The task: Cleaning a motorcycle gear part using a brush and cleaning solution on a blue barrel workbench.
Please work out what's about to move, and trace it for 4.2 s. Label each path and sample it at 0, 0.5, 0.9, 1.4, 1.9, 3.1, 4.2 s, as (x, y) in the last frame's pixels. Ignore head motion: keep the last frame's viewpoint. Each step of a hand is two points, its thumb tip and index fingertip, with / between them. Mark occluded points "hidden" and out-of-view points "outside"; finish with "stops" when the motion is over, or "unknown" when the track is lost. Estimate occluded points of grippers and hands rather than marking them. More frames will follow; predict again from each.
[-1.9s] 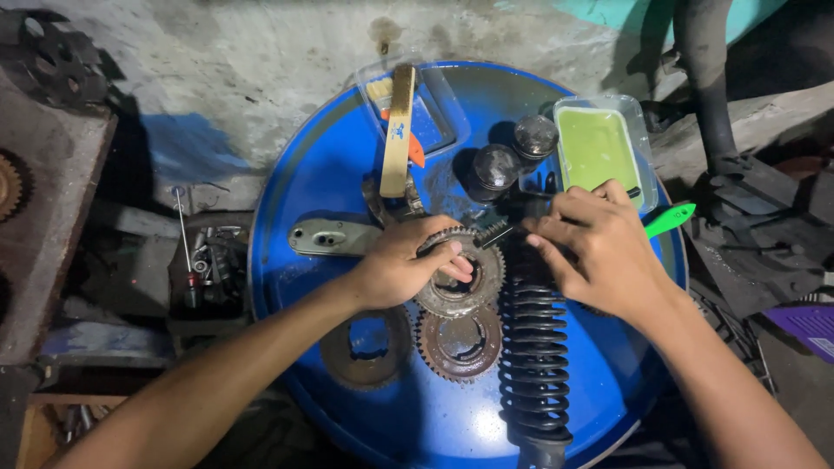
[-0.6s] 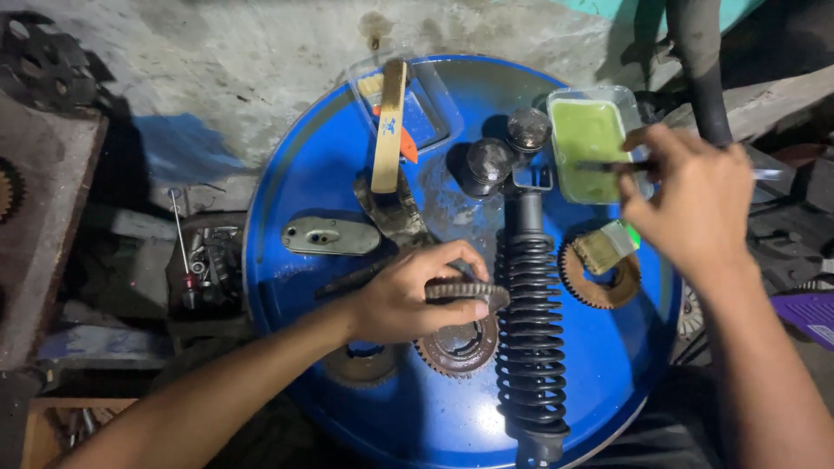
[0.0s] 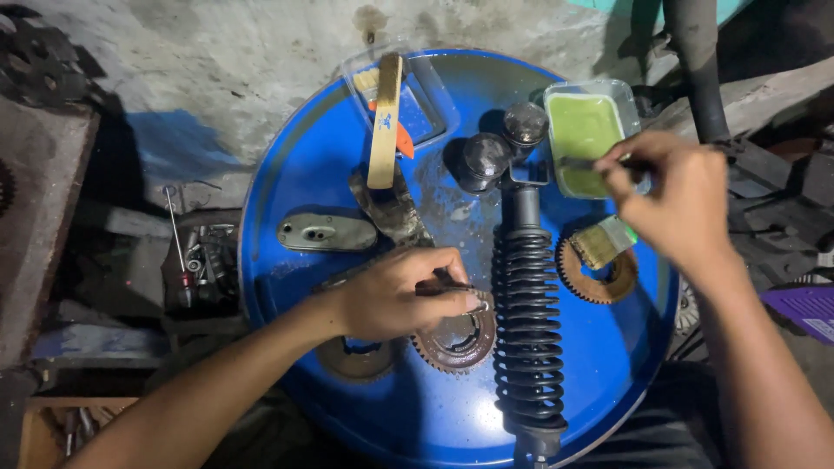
toothed metal ring gear: (451, 293) (448, 263) (459, 276) (449, 281) (451, 281) (459, 310) (452, 286)
small black wire brush: (625, 165) (527, 235) (525, 241) (527, 240) (528, 239) (530, 254) (516, 242)
left hand: (474, 300)/(453, 300) (472, 270)/(471, 243) (484, 269)/(493, 255) (478, 282)/(487, 265) (474, 284)/(479, 298) (480, 299)/(442, 340) (454, 260)/(402, 307)
right hand: (614, 171)/(602, 169) (484, 230)/(528, 251) (484, 225)/(530, 253) (501, 218)/(536, 251) (506, 213)/(541, 252) (497, 223)/(542, 269) (493, 253)/(494, 248)

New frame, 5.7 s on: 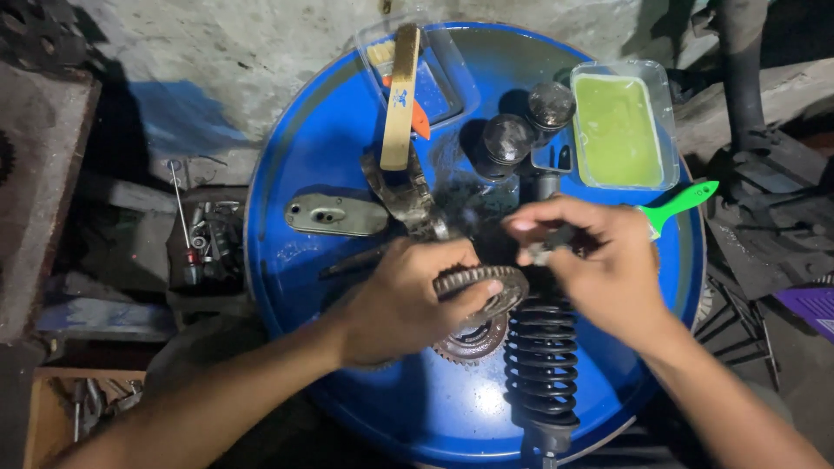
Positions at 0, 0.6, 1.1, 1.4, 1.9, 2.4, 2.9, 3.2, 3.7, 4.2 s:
toothed metal ring gear: (480, 293) (477, 282) (472, 276) (471, 280) (477, 280) (459, 269) (448, 274) (454, 282) (460, 286) (466, 285)
small black wire brush: (558, 244) (559, 257) (554, 263) (549, 261) (549, 240) (537, 244) (532, 253) (524, 270) (549, 271) (537, 277)
left hand: (486, 286)/(472, 302) (465, 256)/(464, 280) (465, 255)/(465, 280) (464, 256)/(467, 276) (462, 243)/(466, 267) (434, 230)/(441, 256) (415, 211)/(452, 258) (441, 251)/(443, 277) (443, 244)/(449, 287) (448, 250)/(451, 288)
right hand: (535, 247)/(512, 232) (518, 264)/(509, 249) (507, 272)/(505, 257) (506, 270)/(501, 251) (516, 251)/(516, 222) (533, 254)/(509, 235) (519, 265)/(497, 253) (480, 283)/(468, 259) (523, 289)/(498, 266) (494, 298)/(474, 267)

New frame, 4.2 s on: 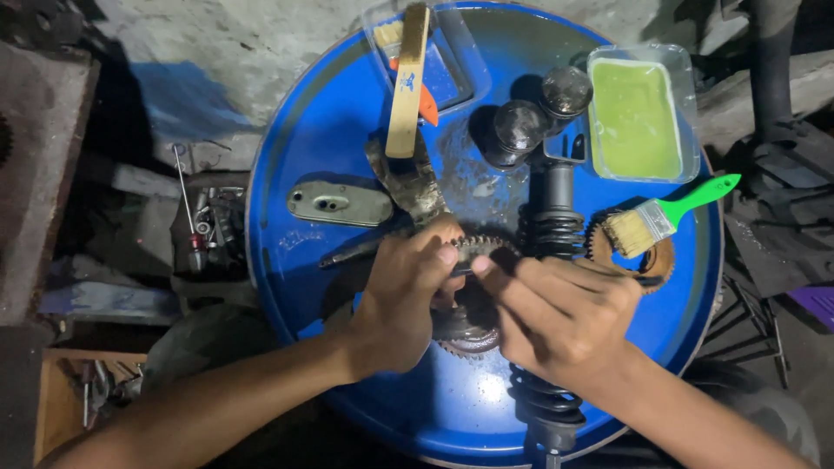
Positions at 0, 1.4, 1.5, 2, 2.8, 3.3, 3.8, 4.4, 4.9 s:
toothed metal ring gear: (472, 280) (466, 284) (460, 281) (457, 267) (451, 259) (467, 269) (479, 247) (456, 235) (468, 242)
small black wire brush: (547, 274) (537, 283) (549, 275) (545, 269) (542, 264) (558, 230) (575, 240) (536, 293) (557, 301)
left hand: (453, 243)/(455, 283) (442, 252)/(446, 294) (448, 264)/(457, 262) (437, 242)/(438, 287) (449, 233)/(433, 250) (456, 210)/(435, 244) (440, 197)/(452, 219) (411, 182)/(477, 154) (414, 216)/(481, 187)
right hand: (501, 294)/(480, 261) (520, 293)/(474, 273) (517, 291)/(493, 266) (508, 271)/(495, 252) (524, 263)/(511, 255) (552, 247)/(548, 232) (519, 253)/(522, 242) (468, 298)/(455, 284) (502, 302)/(501, 294)

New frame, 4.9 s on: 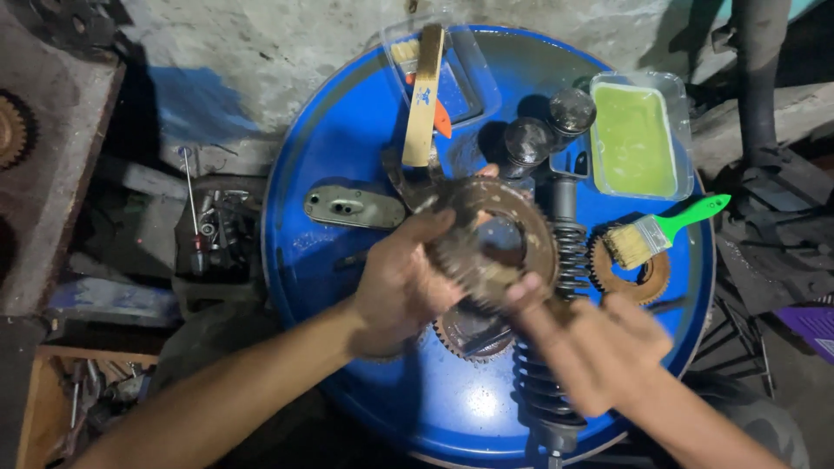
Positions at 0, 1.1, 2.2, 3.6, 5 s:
toothed metal ring gear: (493, 242) (517, 224) (487, 235) (507, 248) (506, 271)
small black wire brush: (573, 300) (580, 234) (657, 164) (558, 218) (564, 233)
left hand: (447, 214)/(504, 193) (479, 219)/(476, 223) (470, 195)/(475, 212) (481, 208)/(518, 209) (485, 221)/(485, 254)
right hand: (521, 299)/(521, 292) (576, 240)/(563, 231) (663, 176)/(649, 152) (526, 223)/(535, 227) (534, 237)/(538, 250)

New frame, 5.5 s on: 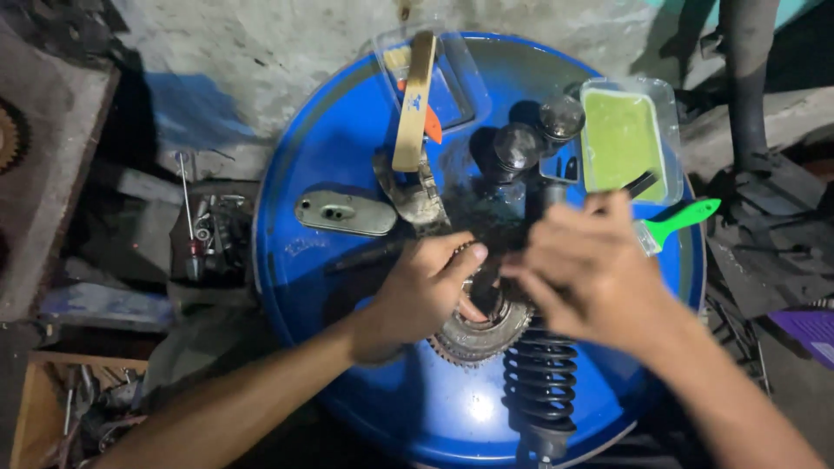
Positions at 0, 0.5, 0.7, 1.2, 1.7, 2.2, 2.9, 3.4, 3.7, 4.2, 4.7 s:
toothed metal ring gear: (485, 293) (476, 300) (479, 298) (479, 297) (482, 297) (481, 303) (448, 262) (467, 266) (477, 270) (485, 287) (461, 269)
small black wire brush: (567, 234) (551, 245) (547, 247) (560, 242) (573, 236) (579, 230) (677, 148) (681, 162) (689, 167) (562, 276) (542, 300)
left hand: (485, 245)/(462, 277) (481, 256)/(460, 288) (472, 253)/(464, 285) (479, 242)/(458, 278) (494, 228)/(469, 270) (484, 235)/(474, 271) (417, 230)/(450, 228) (439, 262)/(486, 233) (442, 274)/(489, 240) (430, 256)/(501, 221) (402, 260)/(455, 205)
right hand: (512, 262)/(509, 269) (509, 273)/(498, 291) (489, 289)/(493, 290) (504, 277)/(505, 288) (500, 284)/(515, 296) (500, 277)/(532, 289) (707, 171)/(672, 144) (705, 175)/(680, 161) (710, 188)/(682, 163) (577, 287)/(565, 276) (549, 316)/(541, 290)

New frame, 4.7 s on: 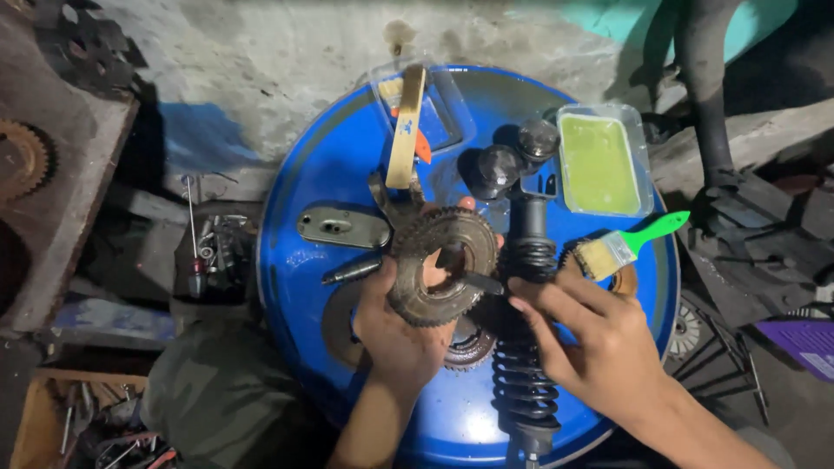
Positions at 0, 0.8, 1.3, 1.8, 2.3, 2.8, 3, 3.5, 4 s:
toothed metal ring gear: (442, 266) (419, 268) (415, 268) (448, 286) (450, 269) (461, 259) (470, 252) (477, 261) (467, 260)
small black wire brush: (515, 293) (522, 287) (643, 173) (609, 180) (624, 178) (622, 171) (613, 174) (544, 225) (524, 233)
left hand: (390, 258)/(437, 210) (350, 252)/(400, 205) (435, 262)/(452, 238) (449, 274)/(432, 247) (443, 284)/(460, 243) (466, 249)/(464, 222) (469, 221)/(468, 219) (462, 216)/(492, 226) (469, 226)/(477, 220)
right hand: (521, 307)/(514, 284) (506, 281)/(508, 288) (649, 185)/(645, 171) (620, 187)/(609, 174) (641, 188)/(630, 174) (640, 185)/(622, 160) (630, 198)/(620, 176) (555, 231)/(549, 228) (526, 241)/(531, 244)

